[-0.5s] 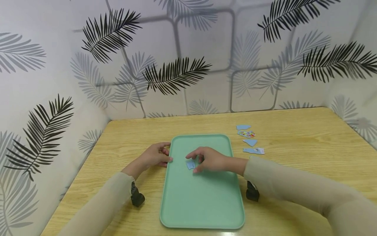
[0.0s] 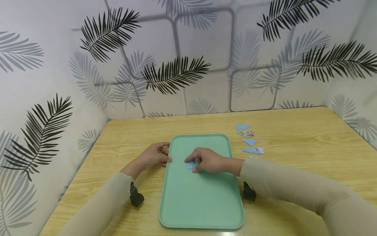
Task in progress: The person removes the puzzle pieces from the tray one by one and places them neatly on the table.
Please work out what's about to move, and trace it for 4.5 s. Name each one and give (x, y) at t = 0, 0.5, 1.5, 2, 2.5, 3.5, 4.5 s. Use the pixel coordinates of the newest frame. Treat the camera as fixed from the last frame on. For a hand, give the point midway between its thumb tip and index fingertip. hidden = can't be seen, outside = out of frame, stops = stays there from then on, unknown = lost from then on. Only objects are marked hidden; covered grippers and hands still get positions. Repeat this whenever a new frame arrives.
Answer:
small light blue puzzle piece: (190, 166) (190, 166) (195, 164) (207, 164) (225, 167) (255, 183) (263, 193)
right hand: (190, 162) (190, 163) (194, 162) (206, 162) (221, 164) (249, 179) (256, 188)

